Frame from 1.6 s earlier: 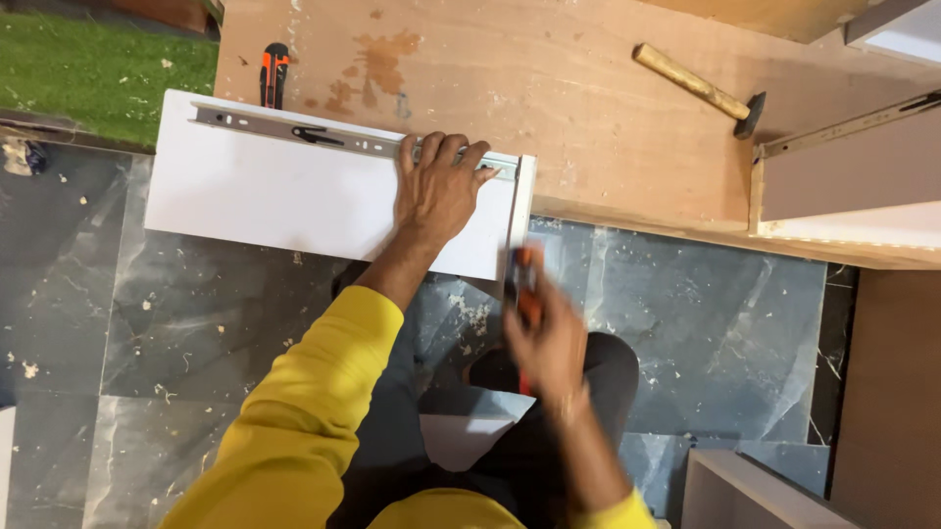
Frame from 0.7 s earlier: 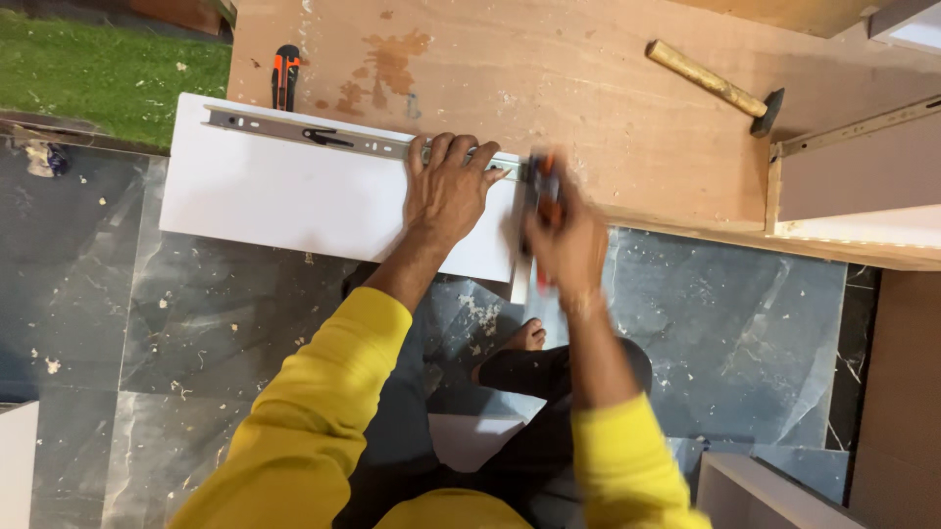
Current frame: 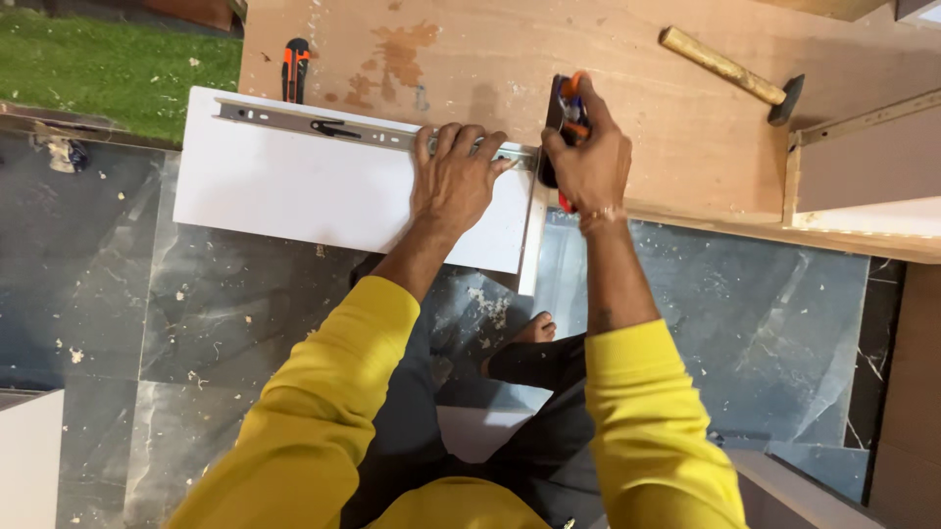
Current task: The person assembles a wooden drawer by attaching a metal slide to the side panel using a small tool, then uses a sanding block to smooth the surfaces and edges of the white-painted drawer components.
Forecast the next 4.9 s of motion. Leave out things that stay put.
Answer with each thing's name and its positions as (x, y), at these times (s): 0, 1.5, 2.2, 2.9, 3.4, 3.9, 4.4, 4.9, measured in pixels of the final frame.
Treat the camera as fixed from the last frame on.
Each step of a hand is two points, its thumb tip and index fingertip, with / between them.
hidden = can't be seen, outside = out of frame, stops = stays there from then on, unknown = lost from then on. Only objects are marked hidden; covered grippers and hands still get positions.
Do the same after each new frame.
small black and orange hand plane: (566, 138) (532, 337) (538, 311) (550, 239) (537, 338) (535, 327) (549, 214) (566, 149)
right hand: (549, 131)/(586, 71) (514, 336)/(542, 289) (522, 312)/(555, 258) (536, 248)/(566, 188) (517, 330)/(551, 279) (519, 328)/(551, 272) (540, 221)/(564, 160) (547, 152)/(585, 90)

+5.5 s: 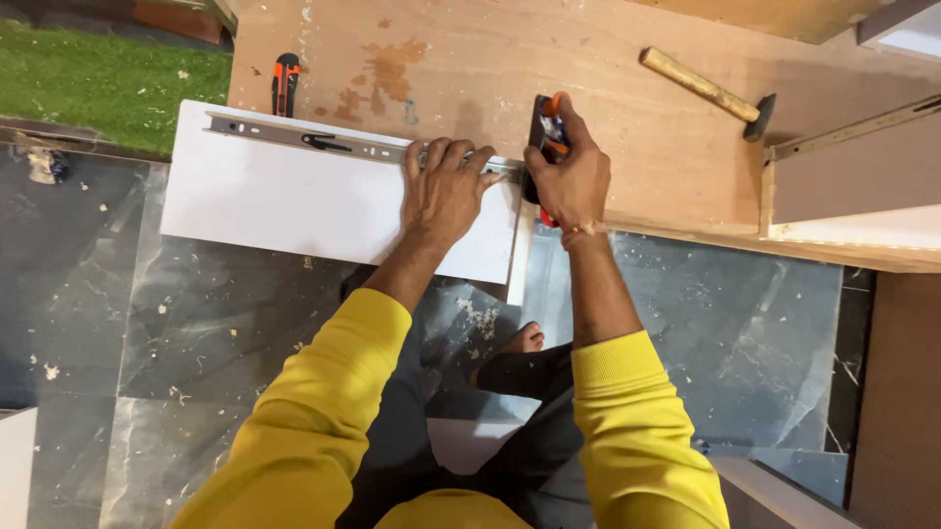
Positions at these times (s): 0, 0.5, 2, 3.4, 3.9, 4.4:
small black and orange hand plane: (548, 154) (540, 234) (542, 221) (530, 348) (542, 245) (553, 168)
right hand: (533, 160)/(566, 102) (526, 236)/(554, 188) (529, 229)/(557, 172) (515, 334)/(548, 281) (528, 253)/(559, 191) (535, 166)/(573, 105)

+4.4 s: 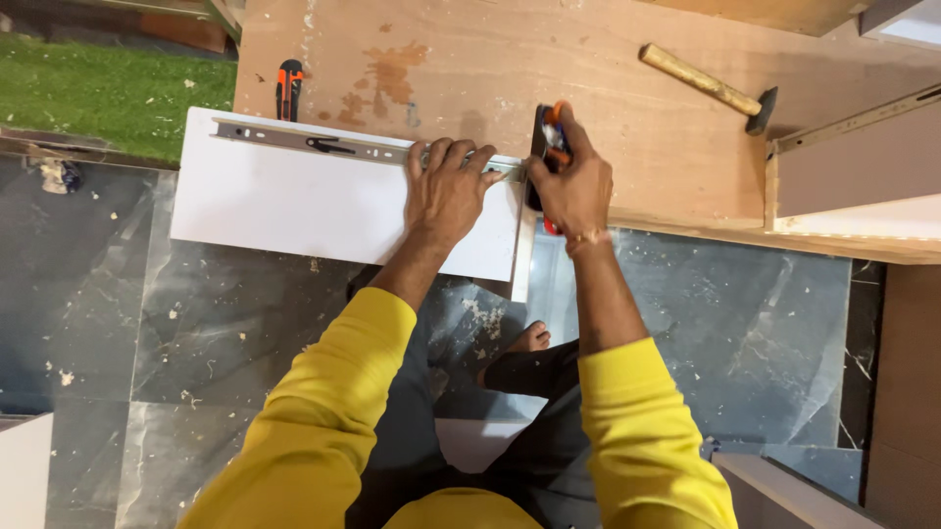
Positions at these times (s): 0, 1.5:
small black and orange hand plane: (550, 162) (526, 345)
right hand: (532, 160)/(568, 98) (510, 341)/(541, 288)

